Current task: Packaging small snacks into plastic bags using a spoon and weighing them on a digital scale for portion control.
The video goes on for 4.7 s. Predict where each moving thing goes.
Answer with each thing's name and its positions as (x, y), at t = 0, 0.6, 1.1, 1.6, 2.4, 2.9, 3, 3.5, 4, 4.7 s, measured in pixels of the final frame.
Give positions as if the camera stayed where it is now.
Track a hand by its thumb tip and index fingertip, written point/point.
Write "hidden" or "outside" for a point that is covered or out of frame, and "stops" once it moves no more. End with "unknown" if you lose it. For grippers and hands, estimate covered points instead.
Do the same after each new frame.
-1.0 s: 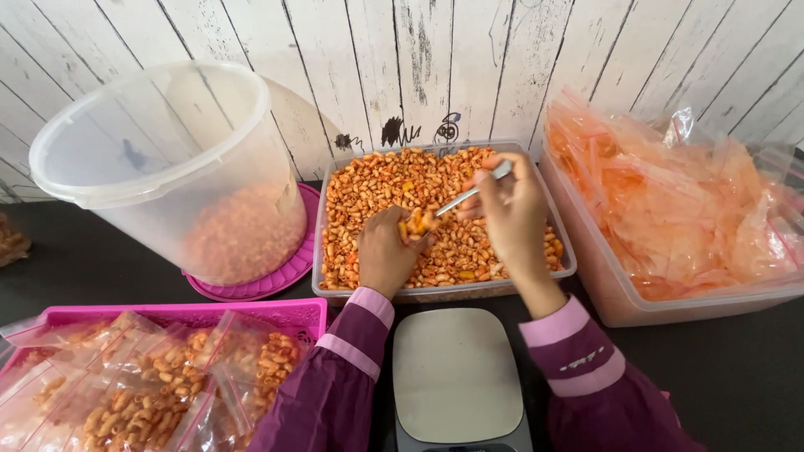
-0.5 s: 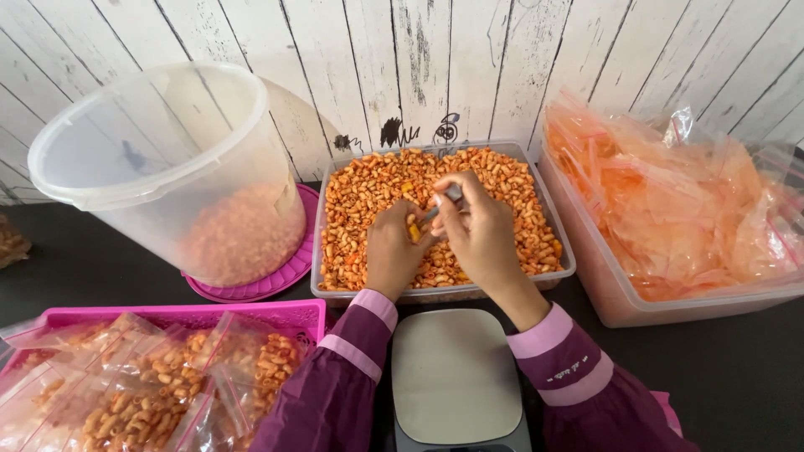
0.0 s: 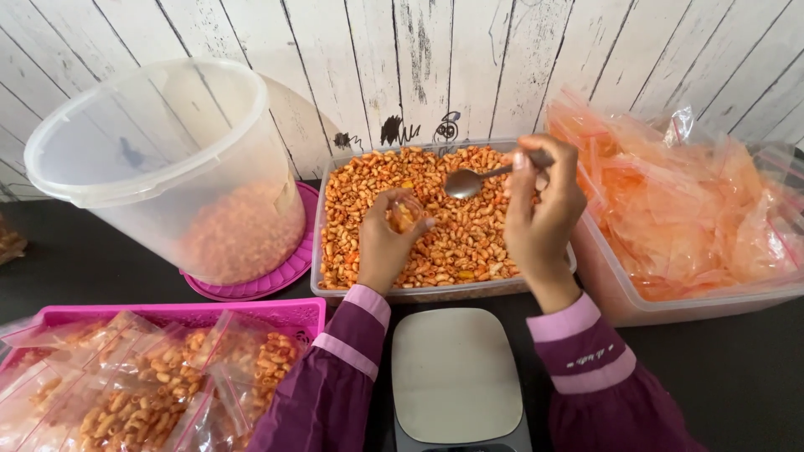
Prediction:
metal spoon: (495, 172) (494, 194) (413, 217) (504, 194) (506, 192) (523, 172) (522, 175) (498, 183) (493, 183) hidden
small clear plastic snack bag: (403, 217) (401, 221) (406, 223) (407, 232) (407, 220) (423, 228) (425, 230) (422, 228) (417, 227) (438, 245)
left hand: (435, 217)/(407, 193) (421, 223)/(402, 211) (425, 225)/(415, 207) (399, 206)/(420, 183) (441, 226)/(404, 166) (458, 244)/(433, 198) (457, 252)/(439, 199) (451, 250)/(423, 209) (447, 243)/(423, 208) (431, 205)/(452, 172)
right hand: (526, 158)/(524, 143) (537, 168)/(541, 159) (424, 211)/(418, 205) (539, 162)/(553, 141) (543, 164)/(542, 155) (563, 143)/(566, 134) (561, 148)/(563, 139) (537, 148)/(541, 139) (537, 151)/(537, 140) (437, 227)/(436, 217)

